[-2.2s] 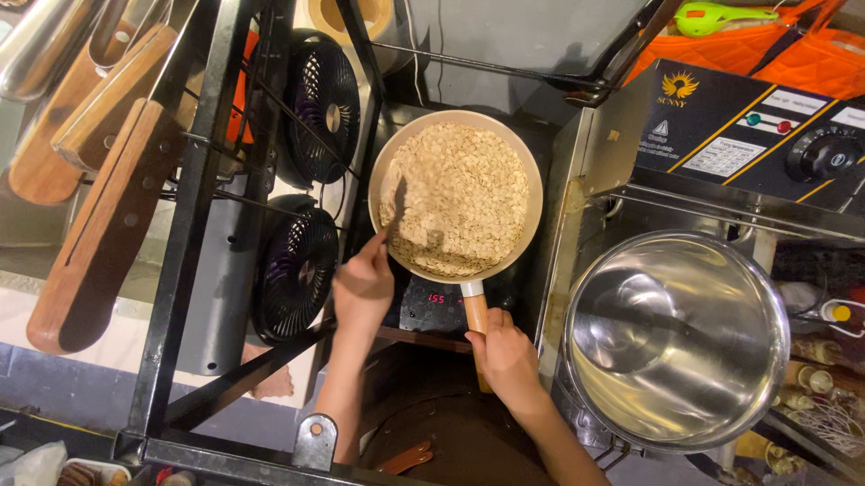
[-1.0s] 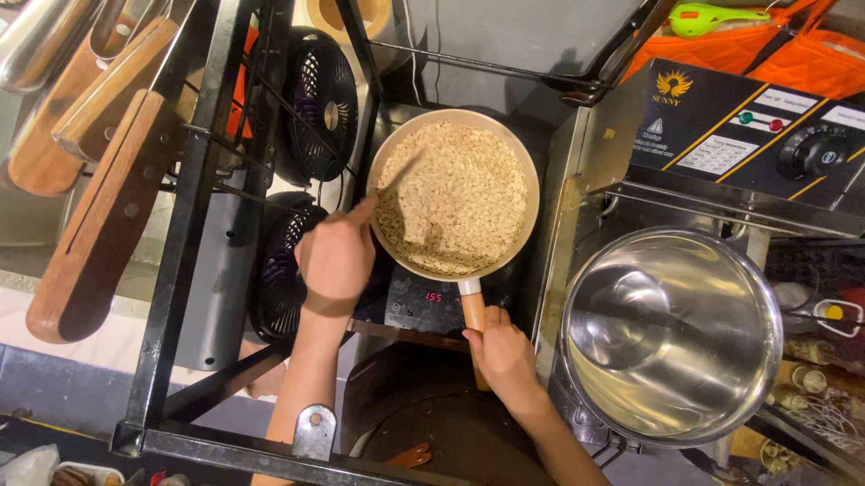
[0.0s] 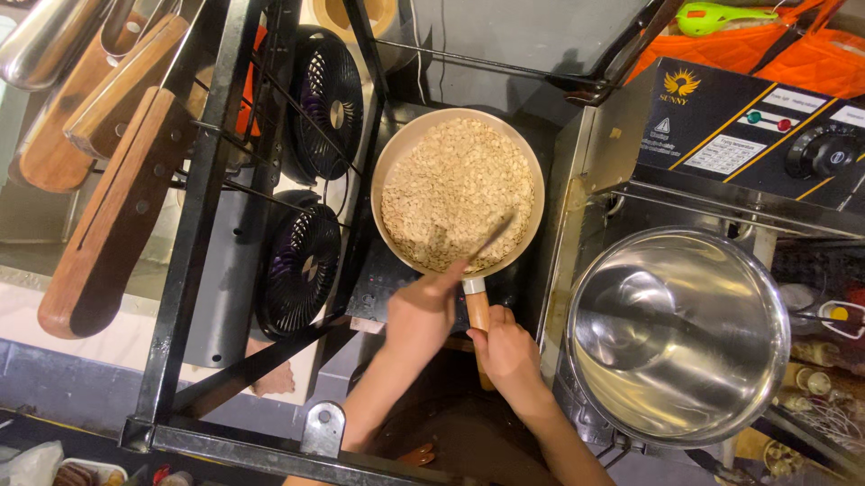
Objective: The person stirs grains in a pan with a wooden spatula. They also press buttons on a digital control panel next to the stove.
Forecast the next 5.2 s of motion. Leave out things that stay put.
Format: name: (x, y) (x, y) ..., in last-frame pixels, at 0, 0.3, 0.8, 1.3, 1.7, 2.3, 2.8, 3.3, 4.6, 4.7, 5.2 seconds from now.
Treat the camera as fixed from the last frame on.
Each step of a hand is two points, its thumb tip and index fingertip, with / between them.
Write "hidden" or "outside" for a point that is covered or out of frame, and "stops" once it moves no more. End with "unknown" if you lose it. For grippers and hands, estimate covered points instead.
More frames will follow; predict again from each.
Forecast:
wooden spatula: (476, 252) (440, 227) (392, 238) (451, 233) (463, 261) (385, 227) (450, 206) (495, 259) (484, 231) (480, 218) (431, 244)
left hand: (446, 288)/(462, 258) (408, 264)/(423, 233) (385, 272)/(383, 252) (419, 277)/(432, 244) (430, 292)/(446, 267) (369, 245)/(370, 236) (426, 235)/(440, 208) (463, 299)/(480, 259) (465, 268)/(476, 235) (464, 260)/(470, 225) (393, 291)/(408, 263)

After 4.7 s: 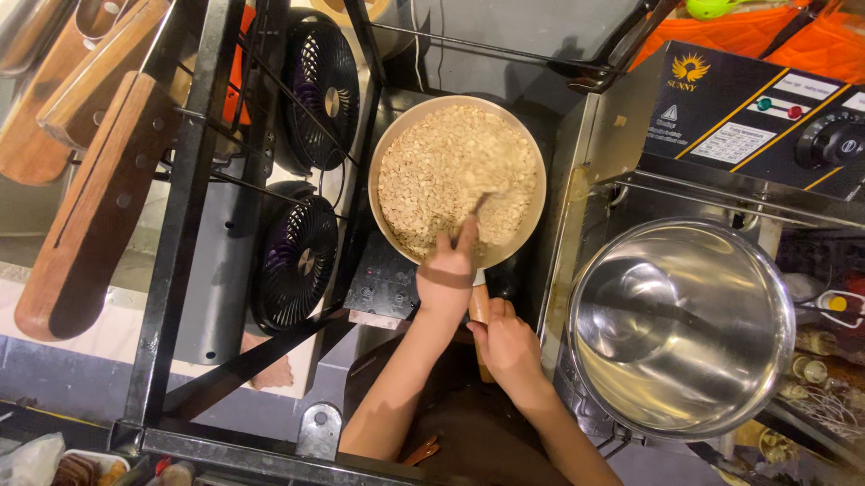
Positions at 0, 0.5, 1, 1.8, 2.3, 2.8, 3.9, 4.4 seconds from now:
wooden spatula: (477, 209) (426, 236) (449, 196) (423, 233) (445, 211) (407, 160) (451, 128) (461, 154)
left hand: (461, 253)/(467, 216) (388, 284)/(403, 256) (429, 242)/(440, 201) (391, 290)/(406, 246) (422, 242)/(439, 214) (388, 200)/(395, 176) (421, 156)/(423, 158) (429, 173)/(428, 179)
right hand: (470, 323)/(493, 313) (468, 322)/(492, 314) (468, 323)/(492, 315) (471, 324)/(494, 313) (467, 181)/(496, 146) (508, 165)/(538, 133) (472, 323)/(478, 300) (473, 321)/(480, 296)

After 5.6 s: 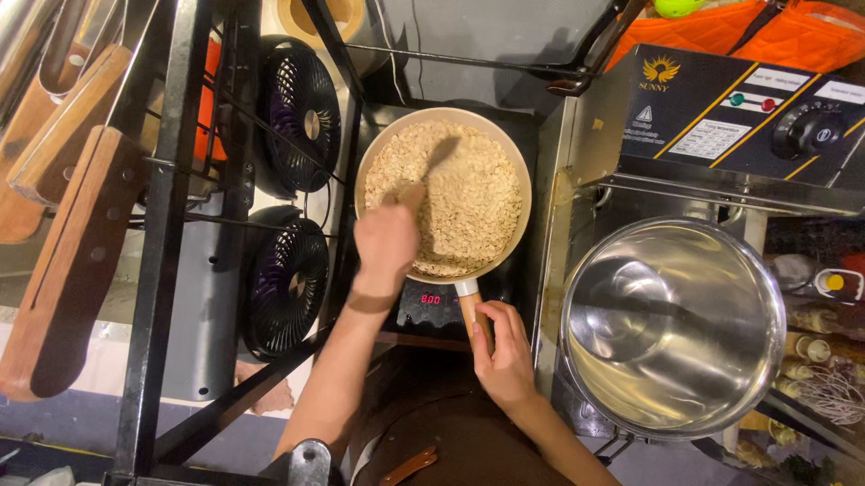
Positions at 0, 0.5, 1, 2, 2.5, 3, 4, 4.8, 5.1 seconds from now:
wooden spatula: (430, 167) (428, 259) (410, 195) (460, 231) (479, 258) (417, 251) (387, 259) (396, 183) (435, 238)
left hand: (399, 205)/(398, 218) (392, 296)/(415, 269) (382, 234)/(387, 218) (442, 266)/(453, 233) (455, 293)/(465, 262) (380, 309)/(397, 270) (363, 302)/(374, 275) (377, 223)/(384, 195) (403, 293)/(417, 256)

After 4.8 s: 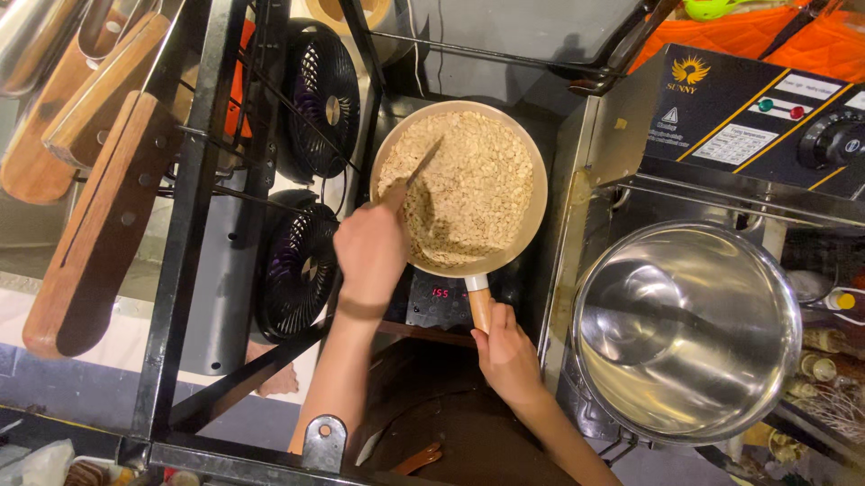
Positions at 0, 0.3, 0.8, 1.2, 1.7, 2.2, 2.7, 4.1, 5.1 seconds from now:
wooden spatula: (415, 174) (451, 232) (419, 182) (463, 216) (418, 205) (436, 210) (431, 223) (435, 203) (437, 217)
left hand: (394, 213)/(402, 186) (416, 285)/(432, 249) (391, 230)/(400, 205) (432, 254)/(446, 236) (387, 252)/(400, 225) (411, 255)/(418, 224) (395, 271)/(414, 235) (407, 245)/(420, 213) (409, 252)/(425, 221)

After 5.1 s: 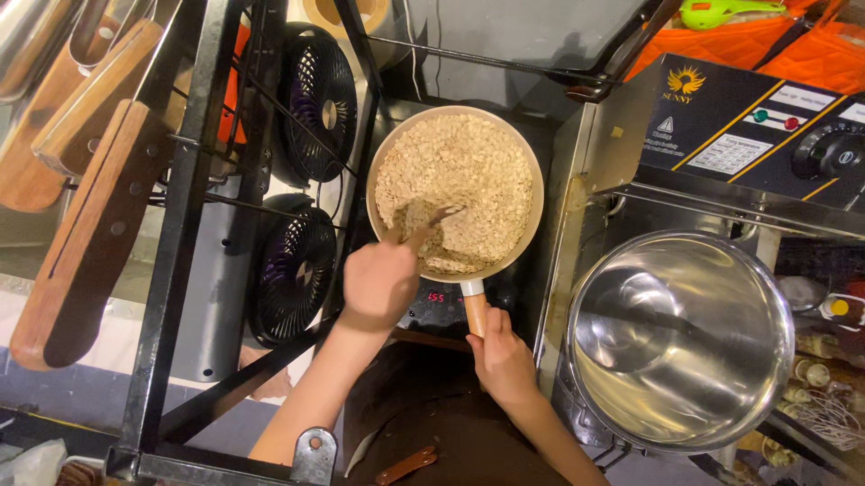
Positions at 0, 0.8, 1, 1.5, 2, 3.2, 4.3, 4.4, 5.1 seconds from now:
wooden spatula: (432, 223) (405, 259) (443, 228) (397, 235) (460, 268) (425, 217) (444, 208) (449, 175) (405, 145)
left hand: (404, 257)/(421, 226) (362, 294)/(385, 270) (414, 264)/(434, 233) (359, 261)/(378, 247) (428, 296)/(447, 275) (395, 253)/(410, 230) (416, 216)/(416, 215) (419, 192)/(418, 197) (379, 182)/(384, 174)

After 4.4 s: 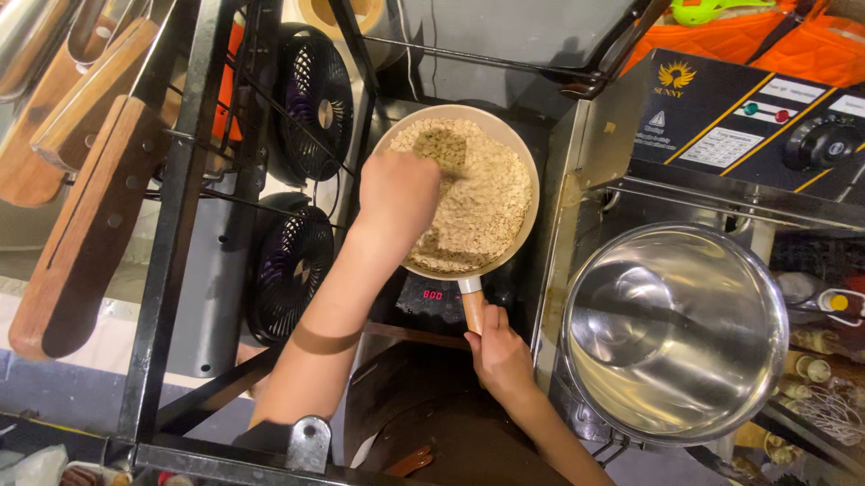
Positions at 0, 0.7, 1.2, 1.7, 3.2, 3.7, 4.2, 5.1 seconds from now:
wooden spatula: (446, 173) (402, 144) (438, 146) (424, 219) (412, 207) (427, 254) (461, 205) (436, 266)
left hand: (416, 191)/(415, 195) (376, 181)/(382, 173) (408, 173)/(417, 164) (388, 250)/(404, 233) (382, 253)/(395, 224) (379, 293)/(406, 268) (442, 262)/(450, 220) (405, 299)/(424, 272)

